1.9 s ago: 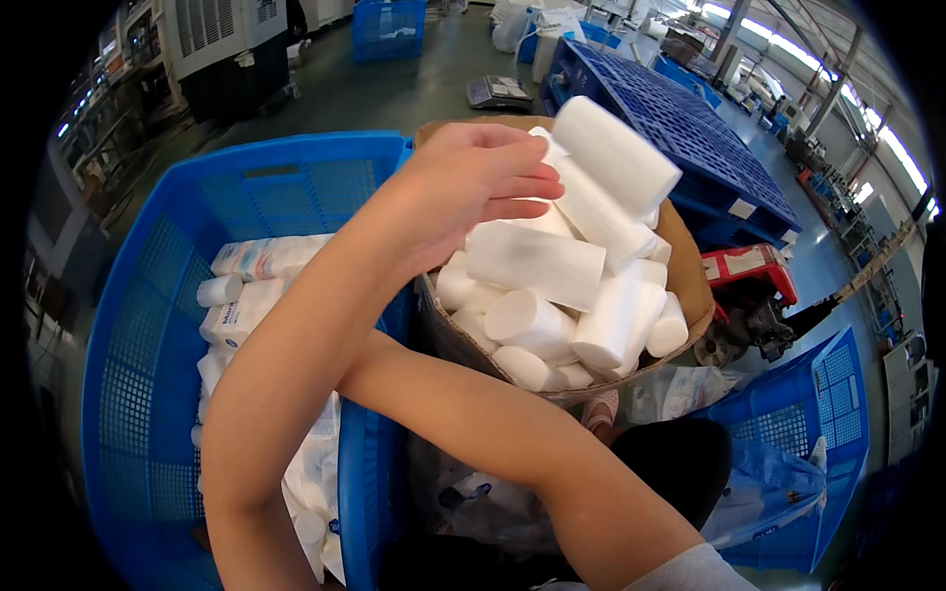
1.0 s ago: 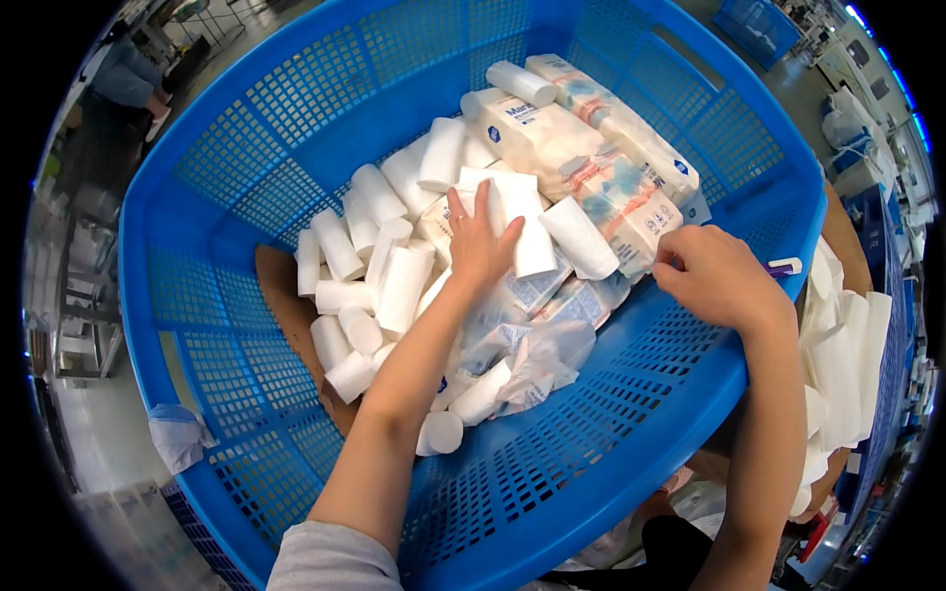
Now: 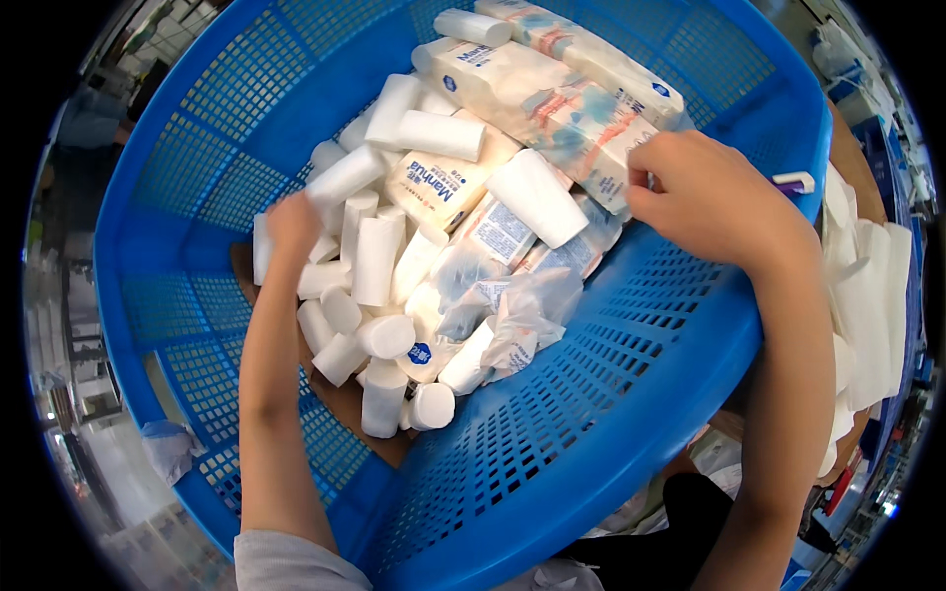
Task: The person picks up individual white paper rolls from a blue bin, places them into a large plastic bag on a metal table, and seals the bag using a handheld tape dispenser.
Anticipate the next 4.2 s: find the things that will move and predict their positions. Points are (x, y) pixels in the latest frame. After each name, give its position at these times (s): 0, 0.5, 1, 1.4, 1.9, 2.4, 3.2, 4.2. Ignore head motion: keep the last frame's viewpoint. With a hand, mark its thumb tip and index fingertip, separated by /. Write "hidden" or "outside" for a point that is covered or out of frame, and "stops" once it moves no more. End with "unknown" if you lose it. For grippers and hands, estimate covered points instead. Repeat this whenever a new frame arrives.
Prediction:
white paper roll: (440, 136) (440, 132) (415, 134) (409, 150) (408, 145) (412, 113) (415, 151) (367, 163)
white paper roll: (344, 177) (317, 173) stops
left hand: (318, 208)/(312, 202) (441, 161)/(454, 117) (459, 166)/(453, 129) (385, 136)/(441, 133) (392, 135)/(456, 129) (389, 136)/(433, 105) (466, 184)/(443, 154) (405, 175)/(389, 118)

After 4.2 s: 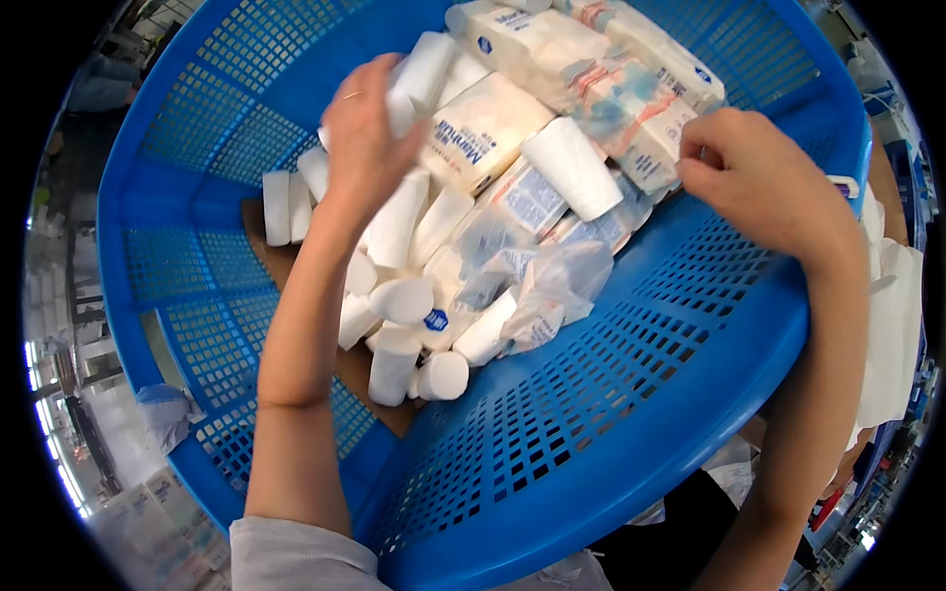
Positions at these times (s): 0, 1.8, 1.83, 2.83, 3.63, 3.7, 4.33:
white paper roll: (396, 114) (364, 136) (364, 136) (364, 136) hidden hidden hidden
white paper roll: (488, 328) (457, 372) (457, 377) (494, 330) stops
crumpled clear plastic bag: (554, 293) (554, 293) (554, 293) (227, 207) (446, 53) (619, 69) hidden
left hand: (435, 131)/(422, 70) (468, 384)/(482, 338) (467, 386)/(482, 341) (275, 196)/(254, 157) (291, 68)/(252, 84) (343, 222)/outside (485, 527)/(595, 542)
right hand: (695, 162)/(707, 164) (695, 163)/(705, 163) (693, 162)/(705, 164) (695, 173)/(701, 178) (684, 140)/(692, 39) (752, 228)/outside unknown

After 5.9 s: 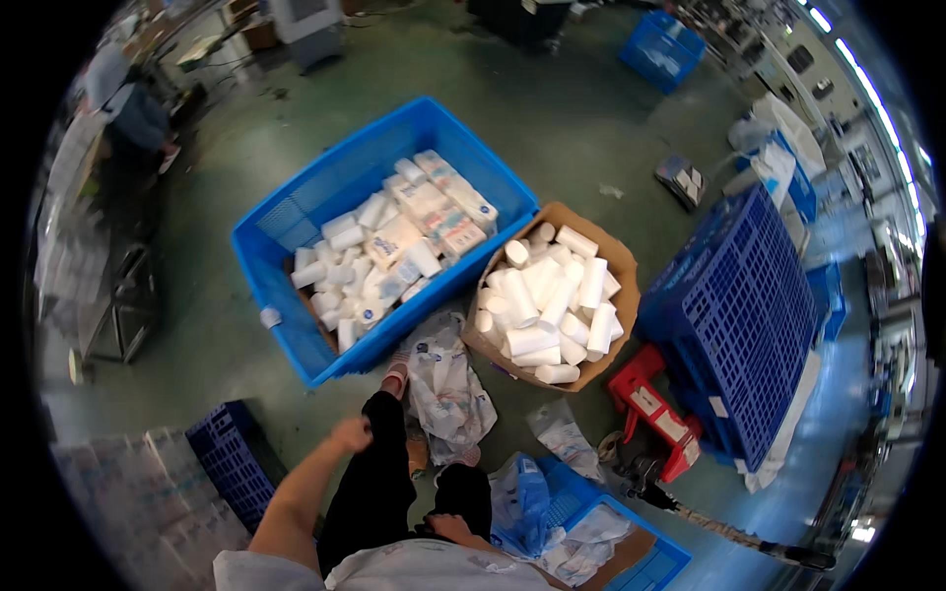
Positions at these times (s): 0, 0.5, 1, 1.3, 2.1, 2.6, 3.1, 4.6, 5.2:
large clear bag of white paper rolls: (67, 266) (67, 266) (67, 266) (67, 266) (67, 266) (67, 243) (59, 261) (54, 307) (49, 303)
left hand: (369, 435)/(366, 429) (327, 483)/(327, 476) (273, 512)/(278, 513) (240, 462)/(244, 461) (117, 410)/(118, 409) (93, 402)/(95, 403) (61, 338)/(63, 341) unknown
right hand: (429, 523)/(429, 519) (469, 526)/(474, 521) (304, 414)/(314, 414) (265, 351)/(278, 347) (65, 288)/(64, 283) (53, 270)/(53, 270) (49, 320)/(48, 320) unknown

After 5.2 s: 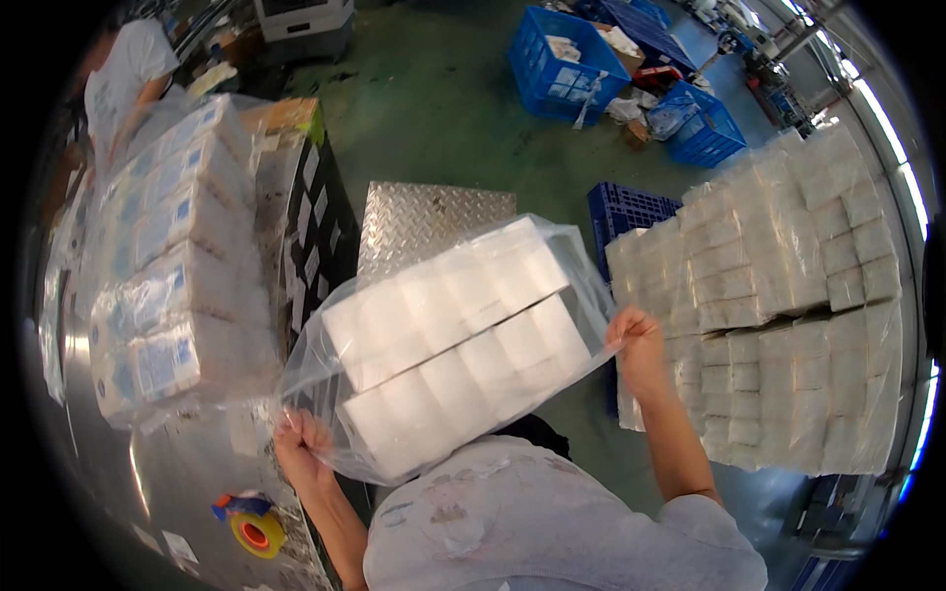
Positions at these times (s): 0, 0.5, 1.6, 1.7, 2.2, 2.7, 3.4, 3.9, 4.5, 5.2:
large clear bag of white paper rolls: (455, 347) (455, 343) (451, 343) (451, 342) (446, 347) (445, 340) (451, 343) (451, 340) (452, 322) (452, 330)
left hand: (295, 419)/(296, 433) (330, 405)/(329, 420) (439, 388)/(415, 355) (429, 374)/(407, 347) (400, 344)/(392, 345) (464, 360)/(436, 324) (387, 373)/(374, 351) (367, 375)/(326, 374) (285, 460)/(267, 462) (281, 516)/(281, 514)
right hand: (618, 340)/(622, 338) (579, 308)/(576, 295) (646, 218)/(644, 206) (653, 210)/(652, 201) (561, 292)/(552, 268) (479, 339)/(445, 318) (492, 353)/(454, 346) (547, 302)/(550, 266) (552, 267)/(556, 235) (314, 513)/(303, 493)

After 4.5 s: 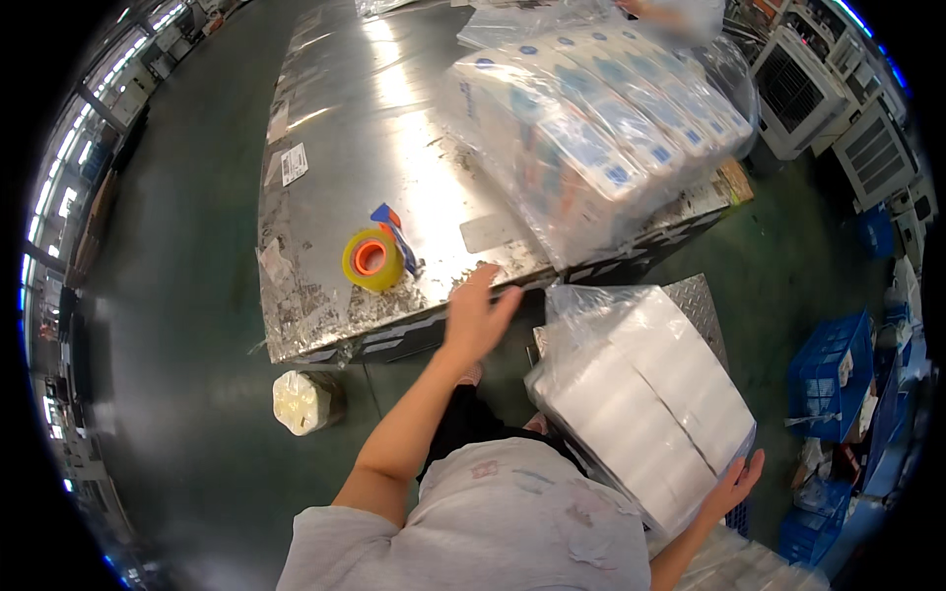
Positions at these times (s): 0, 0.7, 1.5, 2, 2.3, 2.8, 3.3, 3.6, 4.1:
large clear bag of white paper rolls: (646, 402) (658, 406) (658, 406) (658, 406) (658, 406) (657, 418) (659, 410) (660, 410) (668, 415)
blue and orange tape dispenser with yellow tape: (378, 251) (413, 277) (542, 549) (562, 580) (560, 546) (574, 543) (590, 538) (600, 535) (556, 526)
left hand: (515, 291)/(496, 269) (421, 288)/(415, 286) (576, 500)/(569, 503) (672, 501)/(664, 503) (772, 363)/(766, 365) (687, 381)/(685, 378) (624, 511)/(662, 501) (626, 506)/(665, 497) (622, 504)/(643, 511)
right hand: (741, 460)/(759, 451) (455, 328)/(465, 312) (514, 548)/(564, 548) (512, 572)/(563, 586) (529, 560)/(555, 558) (618, 514)/(652, 503) (615, 510)/(647, 500) (584, 528)/(616, 520) (556, 516)/(571, 509)

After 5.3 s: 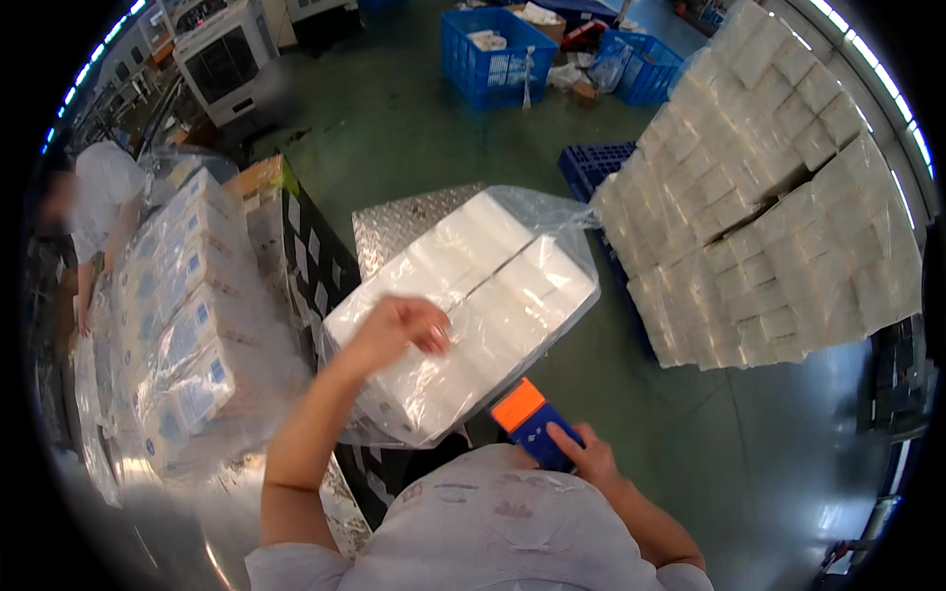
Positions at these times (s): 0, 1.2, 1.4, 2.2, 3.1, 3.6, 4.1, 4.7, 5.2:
blue and orange tape dispenser with yellow tape: (538, 426) (607, 292) (580, 240) (514, 225) (368, 348) (375, 370) (437, 289) (431, 284) (557, 196)
left hand: (437, 316)/(446, 324) (438, 280)/(427, 249) (524, 288)/(510, 251) (338, 440)/(337, 439) (386, 401)/(385, 388) (344, 382)/(351, 374) (358, 365)/(356, 368) (569, 251)/(571, 233) (506, 306)/(507, 291)
right hand: (547, 466)/(548, 428) (599, 289)/(614, 272) (594, 232)/(590, 226) (537, 204)/(518, 196) (417, 348)/(364, 332) (429, 361)/(373, 362) (481, 285)/(433, 283) (452, 293)/(416, 291) (590, 210)/(553, 200)

